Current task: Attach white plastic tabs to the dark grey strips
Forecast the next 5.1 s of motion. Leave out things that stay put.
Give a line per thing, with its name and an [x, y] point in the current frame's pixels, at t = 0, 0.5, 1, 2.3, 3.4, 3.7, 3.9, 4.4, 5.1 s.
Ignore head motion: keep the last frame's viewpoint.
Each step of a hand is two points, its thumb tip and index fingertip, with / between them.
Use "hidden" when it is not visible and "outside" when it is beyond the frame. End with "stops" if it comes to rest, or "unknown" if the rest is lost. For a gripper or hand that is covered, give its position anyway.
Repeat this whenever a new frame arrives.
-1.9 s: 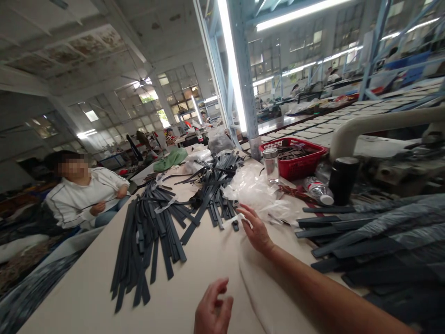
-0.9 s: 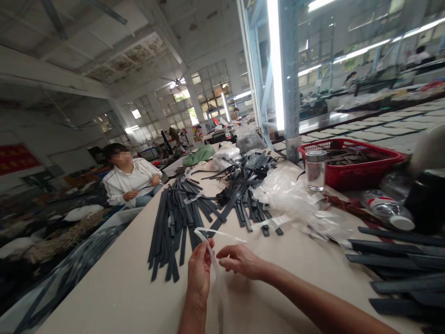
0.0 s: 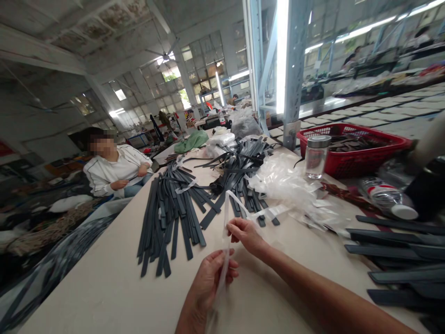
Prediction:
translucent white plastic sleeve: [227, 237] [218, 243] [225, 247] [233, 230] [177, 259] [159, 268] [147, 274] [181, 261] [177, 254]
left hand: [226, 252]/[232, 253] [228, 255]/[229, 250] [239, 266]/[237, 263] unknown
right hand: [227, 225]/[230, 233] [223, 241]/[220, 243] [219, 238]/[219, 244] [229, 216]/[227, 220] [226, 226]/[225, 227] [218, 242]/[214, 243] [213, 255]/[209, 251] [213, 248]/[212, 256] [245, 214]/[240, 213]

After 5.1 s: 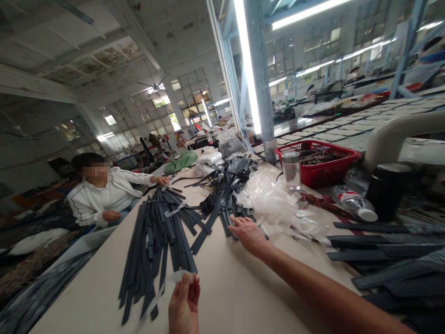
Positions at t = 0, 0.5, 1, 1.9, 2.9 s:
translucent white plastic sleeve: [164, 286] [153, 291] [156, 293] outside outside
dark grey strip: [235, 221] [229, 227] [224, 272] [220, 316] outside
left hand: [188, 278]/[189, 277] [184, 276]/[184, 274] [185, 274]/[185, 273] outside outside
right hand: [235, 231]/[229, 231] [222, 234]/[224, 236] [207, 273]/[196, 260] [196, 324]/[177, 314] outside

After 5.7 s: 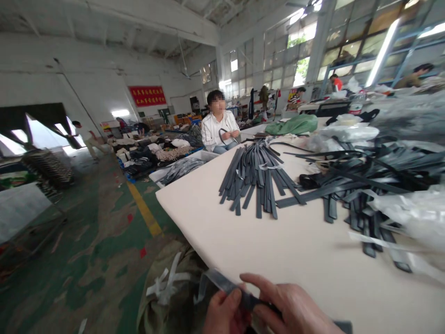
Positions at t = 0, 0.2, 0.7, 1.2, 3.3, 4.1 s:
translucent white plastic sleeve: [216, 280] [212, 273] [219, 274] [229, 286] [288, 258] [273, 239]
dark grey strip: [268, 309] [259, 292] [260, 292] [251, 304] [285, 256] [273, 243]
left hand: [235, 285]/[236, 284] [223, 272]/[221, 270] [228, 272]/[228, 271] [241, 287]/[244, 290] [268, 229]/[266, 228] [275, 233]/[273, 230]
right hand: [266, 312]/[243, 280] [281, 295]/[257, 270] [282, 320]/[254, 291] [259, 301]/[249, 300] [331, 253]/[298, 233] [283, 252]/[279, 259]

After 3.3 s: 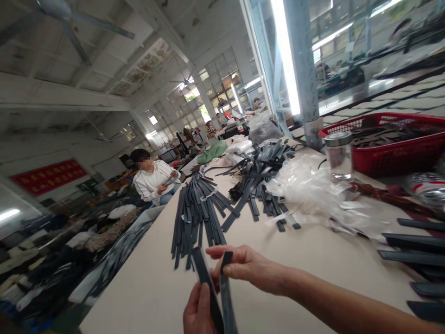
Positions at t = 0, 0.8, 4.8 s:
translucent white plastic sleeve: [217, 302] [210, 283] hidden
dark grey strip: [214, 302] [212, 288] hidden
right hand: [224, 277]/[209, 270] [219, 292]/[220, 303] [291, 228]/[280, 212]

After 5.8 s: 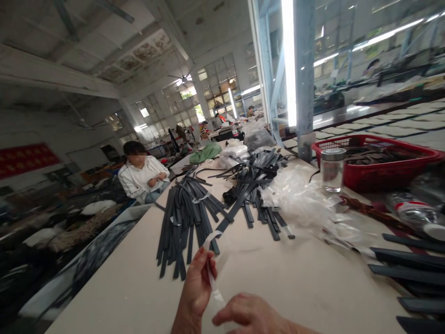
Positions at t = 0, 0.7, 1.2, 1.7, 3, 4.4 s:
translucent white plastic sleeve: [212, 274] [250, 269] [248, 266] [242, 269] [243, 264] [242, 288]
left hand: [208, 252]/[204, 248] [247, 284]/[249, 282] [239, 291]/[240, 302] [232, 288]/[239, 303] [245, 275]/[239, 280] outside
right hand: outside [250, 230]/[241, 236] [263, 214]/[255, 217] [245, 241]/[236, 248] [239, 260]/[231, 269] [247, 238]/[242, 247]

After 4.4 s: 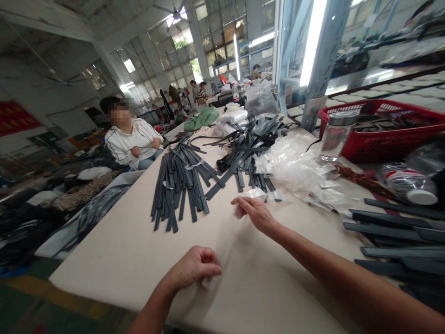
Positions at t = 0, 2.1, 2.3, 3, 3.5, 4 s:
translucent white plastic sleeve: [227, 239] [53, 296] [105, 283] [113, 292] [127, 289] [138, 306]
dark grey strip: hidden [228, 176] [228, 176] [231, 201] [234, 240] [240, 240]
left hand: [219, 273]/[217, 272] [84, 273]/[101, 269] [129, 266]/[128, 262] [136, 266]/[140, 265] [156, 265]/[158, 259] [172, 266]/[173, 262]
right hand: [236, 199]/[230, 207] [222, 185]/[220, 185] [225, 184]/[224, 186] unknown

